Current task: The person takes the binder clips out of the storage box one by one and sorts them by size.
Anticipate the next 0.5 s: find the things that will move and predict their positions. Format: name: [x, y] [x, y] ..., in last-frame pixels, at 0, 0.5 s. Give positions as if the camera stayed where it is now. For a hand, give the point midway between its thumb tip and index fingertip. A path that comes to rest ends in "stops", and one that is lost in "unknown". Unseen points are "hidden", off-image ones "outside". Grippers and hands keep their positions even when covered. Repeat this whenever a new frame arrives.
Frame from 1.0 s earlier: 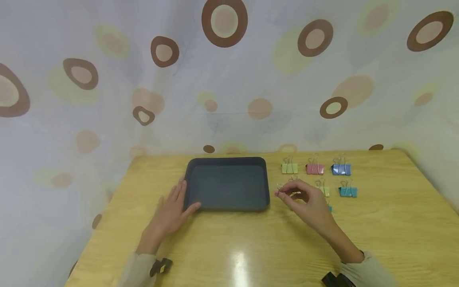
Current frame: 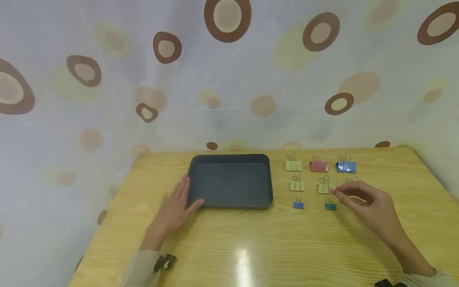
small pink binder clip: [333, 191] [344, 199]
right hand: [337, 191] [350, 199]

